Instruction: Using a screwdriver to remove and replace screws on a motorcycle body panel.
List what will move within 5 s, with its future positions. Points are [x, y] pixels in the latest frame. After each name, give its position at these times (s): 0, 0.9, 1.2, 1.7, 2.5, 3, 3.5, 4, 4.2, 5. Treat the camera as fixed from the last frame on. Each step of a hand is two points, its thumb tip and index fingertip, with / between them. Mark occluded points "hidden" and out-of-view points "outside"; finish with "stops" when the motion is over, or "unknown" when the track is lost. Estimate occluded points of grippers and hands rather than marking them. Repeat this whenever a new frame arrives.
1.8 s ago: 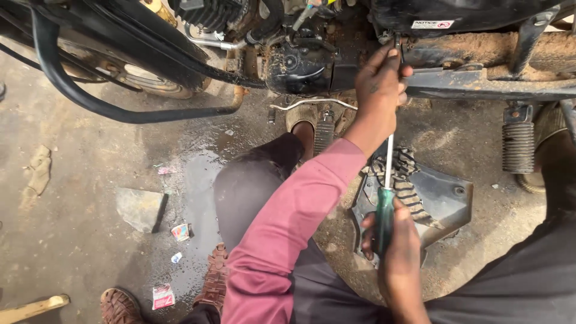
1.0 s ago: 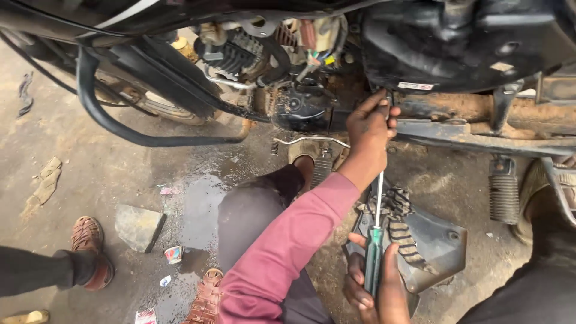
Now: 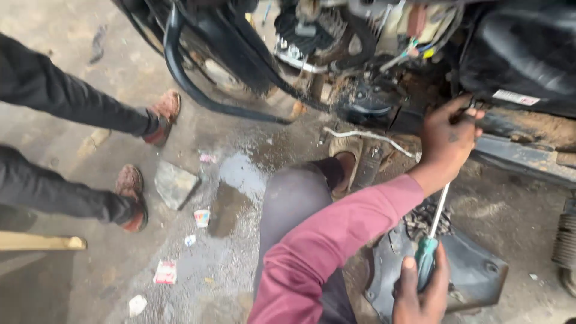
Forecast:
green-handled long screwdriver: [442, 202] [469, 204] [457, 207] [477, 207] [486, 211] [481, 196] [490, 199] [463, 196] [471, 200] [473, 203]
left hand: [476, 115]/[479, 99] [484, 116]/[497, 118] [491, 124]/[500, 124] [497, 125]/[513, 125] [509, 130]/[526, 132] [504, 135]/[509, 140] [498, 182]/[508, 185] [484, 196]/[466, 196] [487, 196]/[491, 205] [486, 211]/[475, 211]
right hand: [414, 264]/[439, 249] [453, 255]/[424, 246] [433, 251]/[417, 245] [457, 249]/[444, 246] [470, 258]/[466, 243] [465, 263]/[453, 248] [491, 255]/[456, 228] [439, 253]/[460, 243] [476, 251]/[435, 239] [462, 255]/[455, 249]

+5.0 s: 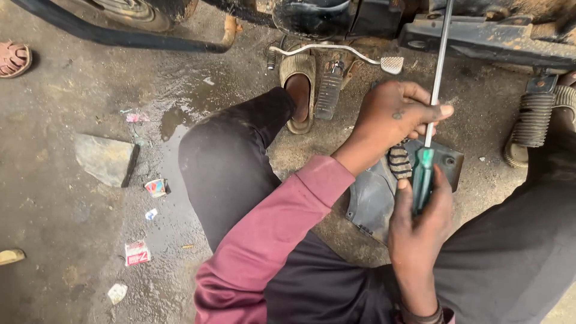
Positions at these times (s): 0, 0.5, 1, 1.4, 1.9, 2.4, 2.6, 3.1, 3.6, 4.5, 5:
green-handled long screwdriver: [434, 106] [444, 88] [430, 95] [435, 98] [441, 92] [442, 103] [437, 114] [424, 126] [438, 130] [443, 145] [541, 248]
striped cloth rag: [399, 159] [399, 159] [399, 159] [399, 159] [399, 159] [399, 159] [399, 159] [399, 159] [399, 159] [399, 159] [395, 143]
left hand: [448, 112]/[435, 113] [458, 103]/[437, 104] [457, 100]/[436, 113] [448, 101]/[453, 105] [446, 99]/[454, 103] [444, 104]/[463, 108] [450, 162]/[477, 186] [455, 159]/[417, 181] [439, 156]/[490, 160] [433, 134]/[456, 131] [403, 166]/[420, 161]
right hand: [425, 176]/[416, 165] [432, 187]/[422, 173] [407, 187]/[432, 164] [428, 178]/[433, 164] [442, 175]/[408, 174] [428, 175]/[417, 175] [429, 177]/[417, 183] [422, 186]/[408, 198] [418, 191]/[446, 172] [449, 207]/[456, 176] [546, 320]/[563, 304]

